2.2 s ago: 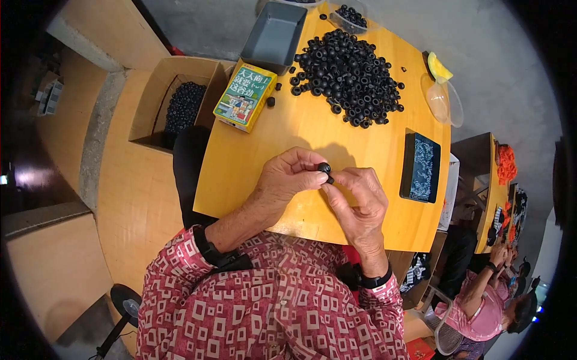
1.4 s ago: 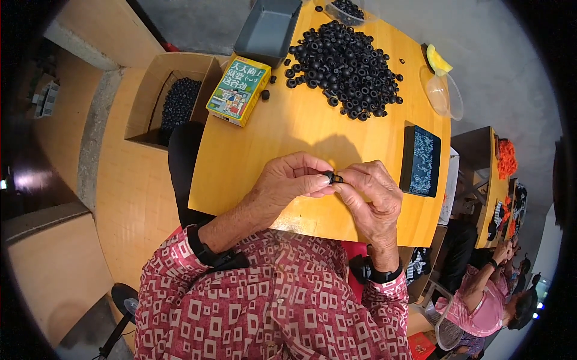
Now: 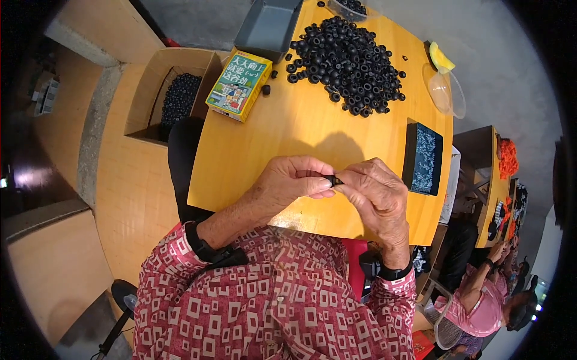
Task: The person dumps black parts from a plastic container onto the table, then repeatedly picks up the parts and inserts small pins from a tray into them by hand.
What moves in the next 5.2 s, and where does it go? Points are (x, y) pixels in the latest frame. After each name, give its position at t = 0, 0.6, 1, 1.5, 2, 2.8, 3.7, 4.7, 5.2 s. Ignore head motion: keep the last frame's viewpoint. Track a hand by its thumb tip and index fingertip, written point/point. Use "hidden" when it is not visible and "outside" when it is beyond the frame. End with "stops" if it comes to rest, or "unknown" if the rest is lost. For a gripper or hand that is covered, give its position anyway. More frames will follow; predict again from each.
black plastic ring part: (329, 180) (329, 180) (329, 178) (332, 176) (338, 173) (339, 178) (340, 174) (336, 168) (334, 170)
left hand: (322, 184)/(328, 173) (324, 184)/(331, 172) (325, 181)/(330, 172) (329, 178)/(333, 177) (333, 173)/(338, 171) (331, 173)/(333, 180) (311, 136)/(328, 140) (320, 161)/(328, 154) (311, 157)/(318, 154)
right hand: (340, 189)/(342, 173) (340, 190)/(342, 176) (333, 192)/(339, 171) (328, 190)/(340, 165) (328, 181)/(343, 159) (330, 179)/(345, 179) (337, 169)/(345, 167) (326, 166)/(340, 166) (320, 169)/(333, 161)

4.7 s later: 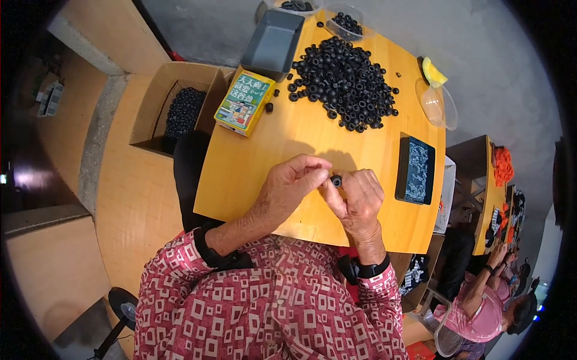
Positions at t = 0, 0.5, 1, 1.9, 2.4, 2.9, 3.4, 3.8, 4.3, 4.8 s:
black plastic ring part: (336, 181) (334, 183) (344, 178) (281, 142) hidden hidden hidden hidden hidden hidden
left hand: (321, 174)/(329, 168) (313, 171)/(320, 168) (312, 179)/(319, 175) (277, 151)/(283, 139) (162, 99)/(163, 90) (240, 108)/(270, 90) (307, 171)/(314, 168) (338, 148)/(340, 138) (341, 131)/(351, 121) (348, 134)/(354, 125)
right hand: (327, 179)/(339, 179) (321, 182)/(333, 175) (335, 175)/(345, 167) (313, 179)/(318, 158) (346, 178)/(348, 167) (366, 193)/(369, 183) (414, 171)/(417, 155) (414, 171)/(417, 163) (421, 175)/(423, 163) (418, 177)/(419, 171)

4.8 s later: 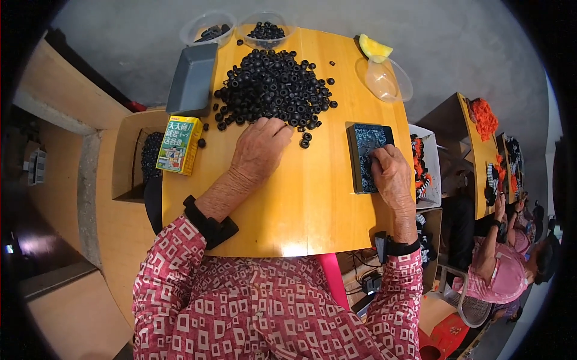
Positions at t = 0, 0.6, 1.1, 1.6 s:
black plastic ring part: (305, 144) (308, 162) (312, 181) (304, 190)
left hand: (284, 142)/(287, 131) (302, 154)/(304, 150) (306, 175)/(310, 174) (296, 183)/(300, 184)
right hand: (378, 161)/(377, 155) (376, 168)/(377, 159) (312, 193)/(319, 176) (306, 199)/(308, 182)

